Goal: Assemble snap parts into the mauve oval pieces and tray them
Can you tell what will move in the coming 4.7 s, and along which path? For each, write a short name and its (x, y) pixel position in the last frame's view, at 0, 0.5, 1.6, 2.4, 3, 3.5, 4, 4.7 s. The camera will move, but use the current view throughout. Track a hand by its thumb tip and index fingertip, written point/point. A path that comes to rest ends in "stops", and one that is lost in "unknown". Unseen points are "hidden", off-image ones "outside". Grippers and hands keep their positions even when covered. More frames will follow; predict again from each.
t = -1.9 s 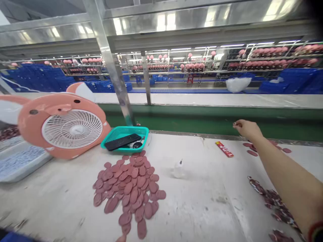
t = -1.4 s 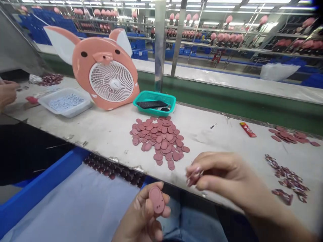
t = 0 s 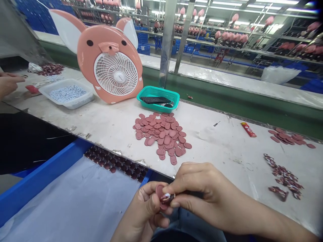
mauve oval piece: (161, 196) (160, 200) (153, 206) (147, 194) (134, 171) (108, 174) (116, 174) (119, 172)
small maroon and white snap part: (168, 198) (165, 202) (157, 209) (150, 197) (129, 180) (107, 173) (112, 175) (119, 169)
left hand: (161, 193)/(166, 191) (159, 195)/(163, 190) (154, 198)/(162, 192) (151, 191)/(156, 185) (141, 186)/(136, 183) (113, 174)/(113, 175) (118, 173)/(116, 173) (158, 153)/(158, 147)
right hand: (171, 201)/(162, 201) (165, 206)/(160, 206) (163, 206)/(157, 205) (157, 199)/(154, 202) (148, 183)/(141, 176) (155, 189)/(147, 184) (191, 173)/(184, 165) (203, 133)/(205, 131)

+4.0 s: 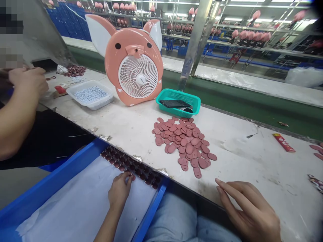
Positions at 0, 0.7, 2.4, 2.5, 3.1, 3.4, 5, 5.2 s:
translucent glue bottle: (237, 143) (234, 142) hidden hidden hidden outside (242, 140) (240, 145)
small maroon and white snap part: (128, 178) (134, 174) stops
left hand: (133, 175)/(131, 175) (181, 162)/(181, 155) (196, 217)/(190, 199) (197, 217)/(191, 200) (200, 218)/(193, 201) (200, 219)/(193, 201) unknown
right hand: (223, 191)/(217, 182) (230, 142)/(232, 140) unknown

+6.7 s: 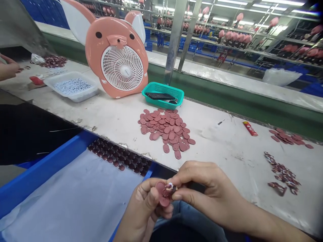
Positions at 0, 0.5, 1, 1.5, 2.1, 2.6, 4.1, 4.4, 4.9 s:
mauve oval piece: (163, 194) (164, 189) (161, 188) (158, 186) (150, 196) (149, 192) (118, 175) (123, 173) (121, 170)
small maroon and white snap part: (170, 188) (170, 190) (167, 191) (167, 194) (166, 204) (161, 200) (119, 175) (120, 175) (121, 171)
left hand: (159, 187)/(162, 201) (160, 180)/(167, 189) (157, 178)/(165, 186) (157, 180)/(164, 187) (151, 195)/(158, 191) (148, 189)/(157, 189) (122, 174)/(120, 176) (126, 171)/(124, 170) (126, 170)/(124, 170)
right hand: (173, 194)/(167, 189) (173, 192)/(168, 190) (172, 190)/(165, 189) (169, 194)/(161, 194) (168, 216)/(152, 187) (161, 203)/(148, 197) (155, 197)/(148, 194) (175, 183)/(169, 181) (189, 174)/(186, 171)

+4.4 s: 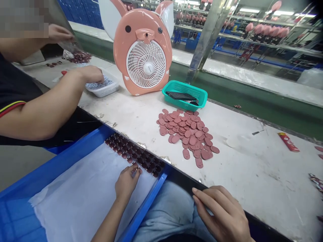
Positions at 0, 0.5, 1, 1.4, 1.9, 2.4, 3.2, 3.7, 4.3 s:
translucent glue bottle: (241, 140) (241, 140) (240, 139) (226, 185) (221, 189) (235, 201) (277, 238) (277, 236) hidden
small maroon and white snap part: (134, 171) (135, 168) (140, 168) stops
mauve oval piece: hidden hidden hidden (200, 181) (182, 188) (190, 196) (193, 200) stops
left hand: (140, 169)/(137, 167) (140, 168)/(137, 167) (189, 154)/(186, 149) (203, 178)/(197, 178) (184, 185)/(184, 180) (192, 197)/(185, 183) (197, 204)/(189, 188) stops
right hand: (199, 195)/(194, 192) (216, 187)/(213, 184) (232, 139)/(235, 139) (210, 186)/(213, 178) (223, 193)/(217, 174) unknown

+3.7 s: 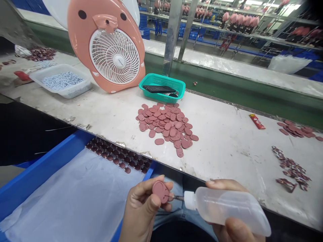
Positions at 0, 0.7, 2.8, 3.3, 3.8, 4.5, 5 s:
translucent glue bottle: (228, 208) hidden (214, 127) stops
mauve oval piece: (160, 192) (160, 193) hidden (162, 184) (160, 205) (156, 205) (160, 205)
small maroon and white snap part: (195, 83) (195, 83) hidden hidden (204, 179) (160, 215) (160, 209)

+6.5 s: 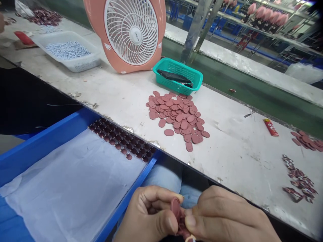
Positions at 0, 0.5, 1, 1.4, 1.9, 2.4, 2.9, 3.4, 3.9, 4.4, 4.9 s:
translucent glue bottle: (235, 124) (235, 124) (235, 124) (235, 124) (235, 124) (235, 124) (235, 124) (235, 124) (235, 124) (229, 124) (250, 192)
mauve oval piece: (174, 201) (172, 205) (166, 190) (166, 191) (162, 187) (161, 168) (150, 170) (131, 159) (131, 160) (134, 164) (134, 164)
small maroon and white snap part: (183, 218) (183, 232) (172, 199) (171, 200) (166, 193) (162, 176) (141, 174) (128, 161) (129, 161) (134, 162) (134, 162)
mauve oval piece: (189, 147) (189, 147) (189, 147) (189, 147) (189, 147) (189, 147) (189, 147) (189, 147) (189, 147) (190, 147) (200, 190)

